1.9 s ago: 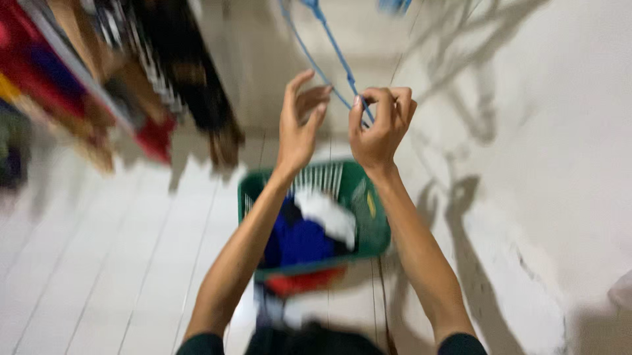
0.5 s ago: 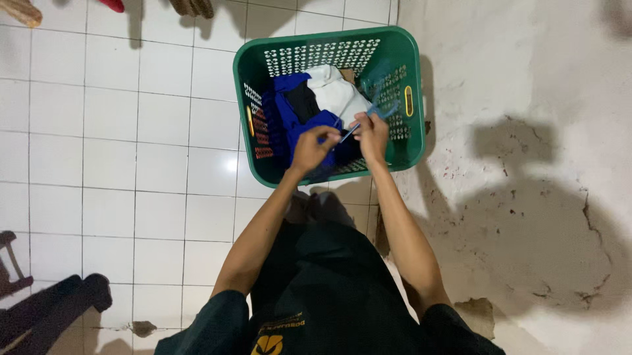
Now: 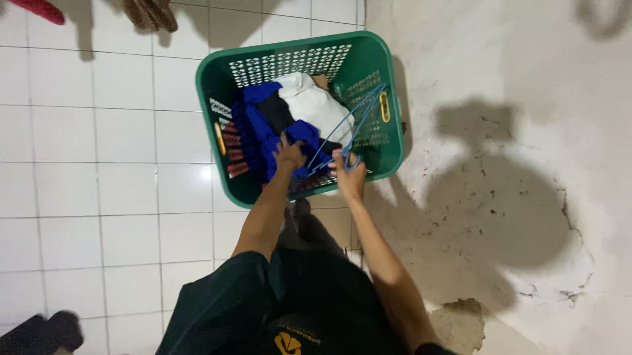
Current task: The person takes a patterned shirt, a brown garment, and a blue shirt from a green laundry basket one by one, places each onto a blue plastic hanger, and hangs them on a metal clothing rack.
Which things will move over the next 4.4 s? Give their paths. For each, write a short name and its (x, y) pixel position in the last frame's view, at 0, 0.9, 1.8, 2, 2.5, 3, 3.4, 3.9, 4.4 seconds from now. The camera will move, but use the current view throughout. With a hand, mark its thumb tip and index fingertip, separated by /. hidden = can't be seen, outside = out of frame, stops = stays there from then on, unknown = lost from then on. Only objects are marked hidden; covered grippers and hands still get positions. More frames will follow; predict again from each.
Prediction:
blue plastic hanger: (345, 138) (290, 173) (267, 252) (219, 259) (156, 305) (180, 298) (120, 311) (119, 329) (91, 351)
royal blue shirt: (279, 133) (263, 140) (216, 170) (183, 172) (164, 217) (177, 202) (98, 221) (138, 234) (160, 228)
left hand: (308, 160)/(304, 143) (258, 203)/(221, 163) (178, 263)/(162, 227) (152, 279)/(117, 239) (90, 310)/(85, 292) (67, 317)/(50, 301) outside (37, 294)/(10, 279) (73, 342)/(29, 324)
right hand: (336, 154)/(334, 154) (277, 178)/(275, 165) (226, 250)/(230, 228) (195, 267)/(197, 249) (144, 293)/(132, 295) (160, 288)/(165, 284) (87, 329)/(96, 290) (80, 334)/(87, 311) outside/(52, 332)

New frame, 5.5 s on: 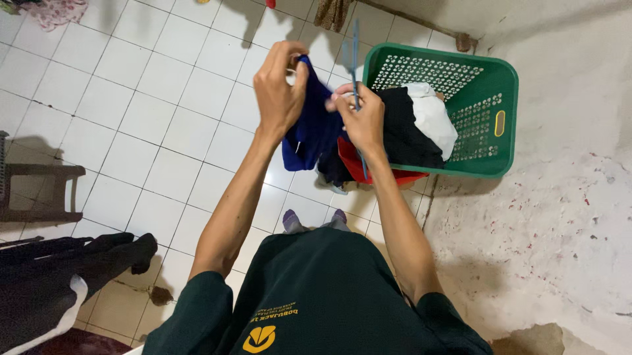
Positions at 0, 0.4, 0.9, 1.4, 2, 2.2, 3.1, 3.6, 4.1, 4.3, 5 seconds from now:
blue plastic hanger: (357, 99) (374, 82) (346, 121) (332, 140) (316, 135) (310, 127) (321, 114) (295, 109) (290, 90) (287, 83) (275, 66)
royal blue shirt: (311, 120) (315, 110) (286, 121) (281, 90) (286, 110) (292, 127) (296, 119) (278, 126) (279, 123) (282, 116) (291, 99)
left hand: (303, 59)/(306, 52) (309, 71)/(299, 77) (294, 44)/(286, 49) (278, 28)/(273, 30) (283, 48)/(280, 46) (309, 77)/(305, 75) (318, 107)/(310, 100) (292, 99)/(288, 94) (295, 77)/(287, 72) (288, 72)/(281, 69) (277, 52)/(266, 51)
right hand: (335, 96)/(336, 90) (348, 82)/(352, 81) (347, 122)/(348, 124) (338, 145)/(341, 148) (323, 136)/(327, 141) (320, 127)/(320, 132) (335, 113)/(332, 110) (347, 120)/(347, 115) (316, 115)/(332, 106) (346, 94)/(346, 91) (341, 95)/(352, 88)

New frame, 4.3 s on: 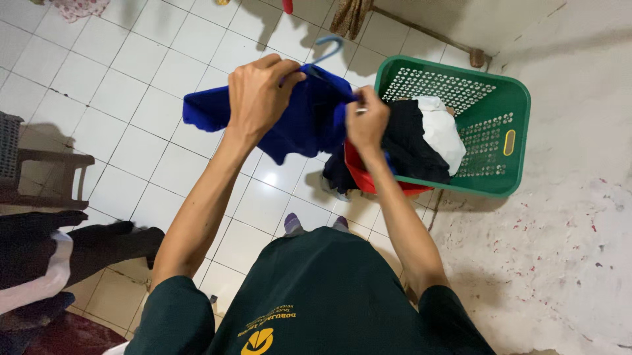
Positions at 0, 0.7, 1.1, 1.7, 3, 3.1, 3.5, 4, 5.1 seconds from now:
blue plastic hanger: (299, 84) (288, 67) (269, 64) (265, 69) (272, 98) (275, 101) (286, 112) (295, 113) (309, 110)
royal blue shirt: (291, 116) (302, 100) (290, 96) (298, 110) (284, 123) (286, 124) (292, 136) (298, 133) (313, 138)
left hand: (301, 74)/(295, 70) (292, 53)/(282, 52) (271, 49)/(260, 49) (259, 50)/(258, 48) (259, 77)/(258, 78) (259, 80)/(258, 82) (273, 88)/(271, 90) (285, 89)/(279, 91) (290, 99)/(288, 96)
right hand: (356, 99)/(357, 96) (351, 99)/(363, 94) (372, 82)/(370, 89) (383, 67)/(386, 73) (378, 77)/(375, 78) (372, 78)/(371, 78) (339, 96)/(342, 81) (311, 96)/(309, 101) (327, 96)/(329, 106)

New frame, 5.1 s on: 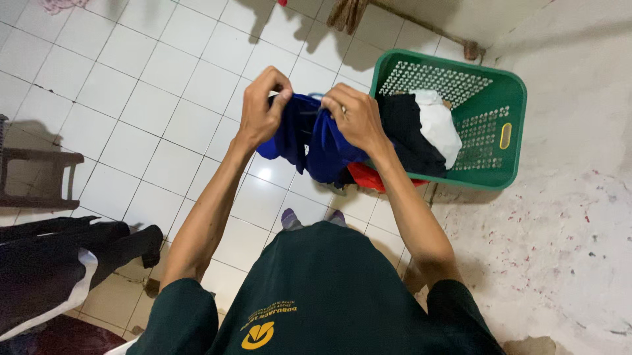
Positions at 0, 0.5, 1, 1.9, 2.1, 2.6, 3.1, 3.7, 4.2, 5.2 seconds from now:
blue plastic hanger: (310, 107) (320, 112) (307, 114) (301, 114) (303, 115) (308, 108) (307, 111) (295, 104) (286, 99) (286, 94)
royal blue shirt: (314, 136) (319, 139) (299, 136) (300, 133) (298, 132) (308, 137) (310, 130) (299, 123) (297, 123) (293, 118)
left hand: (290, 96)/(288, 93) (317, 110)/(316, 101) (310, 105)/(317, 94) (308, 105)/(310, 96) (310, 109)/(312, 99) (314, 97)/(311, 87) (314, 104)/(313, 96) (296, 86)/(297, 80) (280, 81)/(284, 74) (286, 79)/(294, 69)
right hand: (328, 93)/(330, 103) (325, 91)/(333, 92) (344, 99)/(345, 94) (327, 116)/(335, 108) (339, 107)/(341, 101) (324, 107)/(333, 101) (338, 105)/(342, 104) (373, 106)/(382, 90) (393, 101)/(395, 93) (355, 107)/(371, 84)

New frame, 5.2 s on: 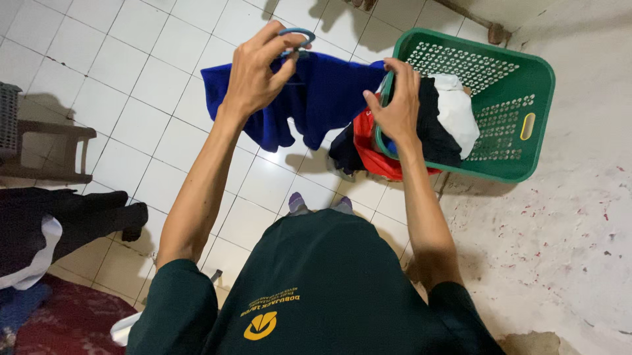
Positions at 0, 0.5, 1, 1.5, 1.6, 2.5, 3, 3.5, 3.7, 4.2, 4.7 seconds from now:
blue plastic hanger: (294, 72) (313, 99) (377, 88) (391, 100) (393, 102) (340, 112) (338, 103) (336, 88) (334, 86) (334, 97) (334, 93)
royal blue shirt: (301, 99) (309, 119) (341, 112) (347, 113) (348, 112) (334, 132) (323, 126) (321, 117) (320, 112) (314, 119) (317, 125)
left hand: (294, 55)/(303, 44) (313, 79)/(305, 70) (270, 95)/(271, 85) (264, 82)/(244, 77) (260, 80)/(244, 72) (334, 90)/(335, 81) (343, 88)/(343, 84) (341, 79)/(342, 70) (335, 75)/(334, 68) (328, 89)/(337, 82) (334, 88)/(339, 81)
right hand: (367, 88)/(386, 63) (318, 69)/(322, 69) (403, 44)/(390, 59) (425, 65)/(409, 78) (429, 66)/(412, 78) (365, 84)/(359, 94) (357, 83)/(355, 85) (354, 95)/(363, 95) (369, 89)/(369, 83) (378, 96)/(383, 84) (369, 101)/(375, 89)

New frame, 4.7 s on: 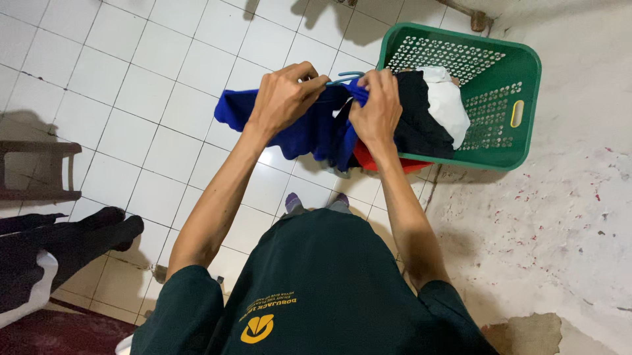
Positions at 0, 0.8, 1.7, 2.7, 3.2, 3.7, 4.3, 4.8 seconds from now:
blue plastic hanger: (321, 94) (324, 86) (337, 83) (348, 75) (354, 46) outside outside outside
royal blue shirt: (306, 126) (304, 115) (320, 116) (339, 109) (340, 89) (377, 42) outside outside
left hand: (320, 89)/(325, 81) (315, 84)/(323, 76) (316, 84)/(316, 56) (336, 86)/(335, 58) (361, 36)/(364, 22) outside outside unknown
right hand: (357, 100)/(362, 87) (341, 83)/(347, 78) (337, 68)/(342, 59) (361, 54)/(368, 57) (361, 69)/(377, 57) outside outside unknown

